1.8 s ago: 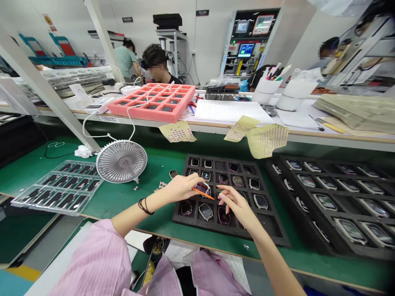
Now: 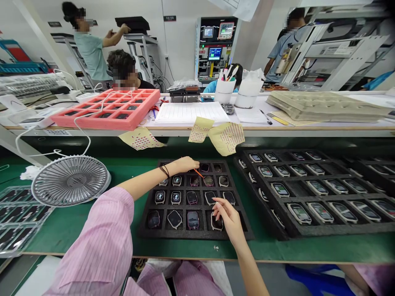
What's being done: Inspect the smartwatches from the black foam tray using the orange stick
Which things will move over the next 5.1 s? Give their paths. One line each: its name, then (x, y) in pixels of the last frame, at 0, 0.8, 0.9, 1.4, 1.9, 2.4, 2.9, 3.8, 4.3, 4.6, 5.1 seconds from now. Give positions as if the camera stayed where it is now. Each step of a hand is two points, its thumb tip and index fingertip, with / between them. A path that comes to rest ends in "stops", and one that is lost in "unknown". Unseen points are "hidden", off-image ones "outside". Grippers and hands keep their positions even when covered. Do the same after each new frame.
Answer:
orange stick: (198, 173) (199, 174) (199, 174) (199, 174) (192, 163) (184, 171) stops
stack of silver smartwatches: hidden hidden hidden hidden hidden hidden hidden hidden (234, 199) (234, 201) (225, 222)
left hand: (192, 166)/(194, 171) (193, 166)/(194, 170) (192, 166)/(194, 170) (192, 166)/(194, 170) (189, 168)/(191, 163) (194, 202)/(196, 193) (192, 204)/(198, 191) (212, 203)/(221, 190) (232, 202)/(233, 195) (231, 202)/(237, 193) (221, 228)/(223, 219)
right hand: (218, 203)/(212, 201) (217, 204)/(212, 200) (217, 203)/(212, 200) (218, 203)/(212, 200) (217, 203)/(212, 200) (223, 205)/(218, 201) (235, 211)/(228, 208) (234, 215)/(226, 211) (236, 215)/(228, 211) (235, 215)/(228, 211) (254, 217)/(250, 212)

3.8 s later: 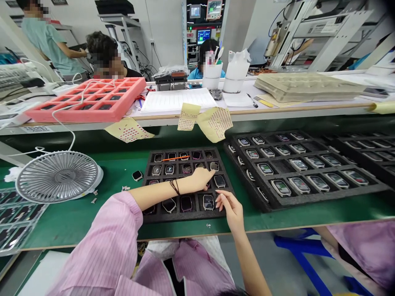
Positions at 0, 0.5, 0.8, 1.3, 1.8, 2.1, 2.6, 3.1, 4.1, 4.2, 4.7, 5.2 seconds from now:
purple smartwatch: hidden hidden hidden hidden hidden hidden hidden (161, 196) (151, 203) (151, 202) (149, 208) (148, 219)
stack of silver smartwatches: hidden (223, 182) (223, 184) (215, 203) (212, 204) (210, 205) (167, 196) (156, 199) (148, 211) (148, 210) (146, 215) (144, 223)
left hand: (203, 188)/(211, 175) (221, 185)/(222, 178) (221, 185)/(227, 177) (211, 208)/(213, 200) (212, 202)/(222, 198) (206, 210)/(215, 194) (164, 207)/(175, 192) (123, 206)/(124, 203) (126, 227)/(138, 225) (124, 228)/(138, 225) (132, 230)/(134, 227) (137, 226)/(135, 217)
right hand: (222, 195)/(216, 193) (224, 195)/(217, 193) (223, 195)/(217, 192) (240, 195)/(236, 192) (237, 200)/(233, 197) (224, 199)/(222, 196) (158, 205)/(160, 192) (159, 188)/(152, 188) (145, 197)/(135, 200) (144, 196)/(133, 200) (143, 202)/(135, 200) (139, 212)/(140, 200)

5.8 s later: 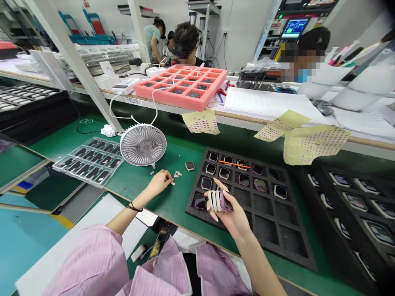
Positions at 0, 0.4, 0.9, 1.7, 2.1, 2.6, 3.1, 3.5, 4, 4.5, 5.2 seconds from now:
stack of silver smartwatches: (215, 201) (216, 196) (219, 195) (224, 193) (225, 192) (220, 193) (216, 195) (216, 195) (215, 194) (221, 191) (218, 194)
left hand: (173, 179)/(171, 181) (205, 187)/(211, 186) (210, 188)/(211, 190) (214, 191)/(218, 191) (215, 191)/(219, 188) (207, 200)/(217, 192) (173, 182)/(171, 182) (173, 185)/(174, 186) (204, 188)/(207, 185) (214, 199)/(222, 193) (176, 176)/(176, 175)
right hand: (222, 191)/(214, 178) (224, 191)/(225, 175) (227, 192)/(231, 176) (221, 197)/(236, 177) (224, 196)/(239, 178) (220, 197)/(234, 181) (223, 192)/(231, 176) (223, 192)/(231, 176) (221, 194)/(230, 178) (224, 195)/(236, 180) (225, 193)/(233, 178)

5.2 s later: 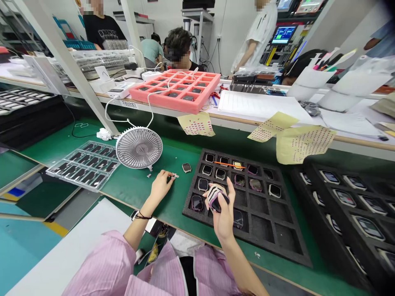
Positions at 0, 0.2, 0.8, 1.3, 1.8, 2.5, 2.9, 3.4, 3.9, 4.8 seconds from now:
purple smartwatch: (218, 201) (219, 201) (216, 202) (217, 204) (223, 205) (214, 202) (212, 211) (194, 194) (199, 196) (199, 193)
stack of silver smartwatches: (214, 195) (213, 195) (212, 195) (218, 193) (220, 194) (217, 200) (221, 212) (231, 209) (240, 207) (244, 208)
left hand: (173, 178)/(173, 177) (172, 180)/(172, 181) (210, 193)/(213, 188) (213, 196)/(217, 192) (218, 212)/(222, 194) (208, 205)/(220, 195) (223, 221)/(228, 202) (210, 204)/(204, 186) (202, 188)/(205, 182) (203, 188)/(203, 185)
right hand: (220, 193)/(228, 179) (220, 192)/(227, 178) (217, 194)/(225, 179) (217, 194)/(228, 179) (224, 196)/(234, 181) (208, 202)/(220, 178) (215, 214)/(210, 203) (225, 208)/(218, 198) (234, 205)/(230, 196) (239, 205)/(234, 196)

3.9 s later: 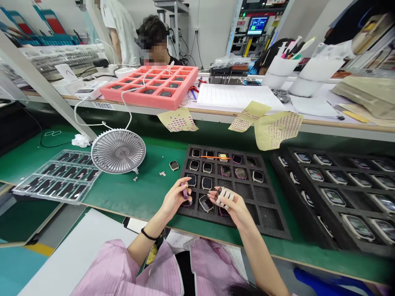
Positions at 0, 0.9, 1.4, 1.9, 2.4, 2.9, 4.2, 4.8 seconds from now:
purple smartwatch: (186, 193) (187, 190) (187, 191) (186, 192) (206, 186) (230, 183) hidden hidden
stack of silver smartwatches: (226, 198) (230, 198) (230, 199) (230, 199) (249, 198) (261, 188) (260, 194) hidden
left hand: (188, 185)/(191, 179) (189, 185)/(190, 182) (188, 186)/(190, 182) (187, 185)/(189, 182) (208, 188)/(212, 183) (233, 186)/(240, 182) (265, 212)/(262, 190) (235, 178)/(236, 177)
right hand: (219, 197)/(216, 188) (225, 196)/(221, 188) (226, 196)/(222, 189) (225, 196)/(221, 188) (242, 196)/(238, 187) (254, 187)/(249, 179) (258, 183)/(254, 178) (257, 197)/(250, 183)

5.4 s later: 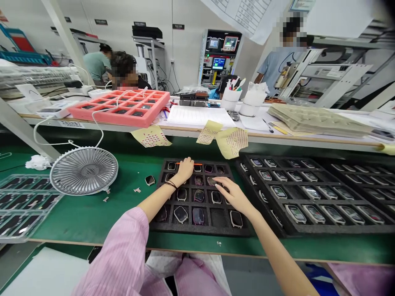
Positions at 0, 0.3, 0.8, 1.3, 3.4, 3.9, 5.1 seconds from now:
orange stick: (193, 164) (192, 165) (155, 165) (151, 173) (132, 188) hidden (122, 199)
left hand: (192, 166)/(193, 165) (198, 164)/(196, 158) (154, 169)/(158, 171) (152, 176)/(156, 179) (139, 188)/(133, 195) (136, 191)/(136, 191) (184, 221)/(187, 208)
right hand: (217, 185)/(211, 181) (200, 172)/(196, 173) (172, 166)/(176, 166) (166, 167)/(168, 163) (168, 160)/(169, 159) (172, 171)/(171, 165) (241, 212)/(237, 209)

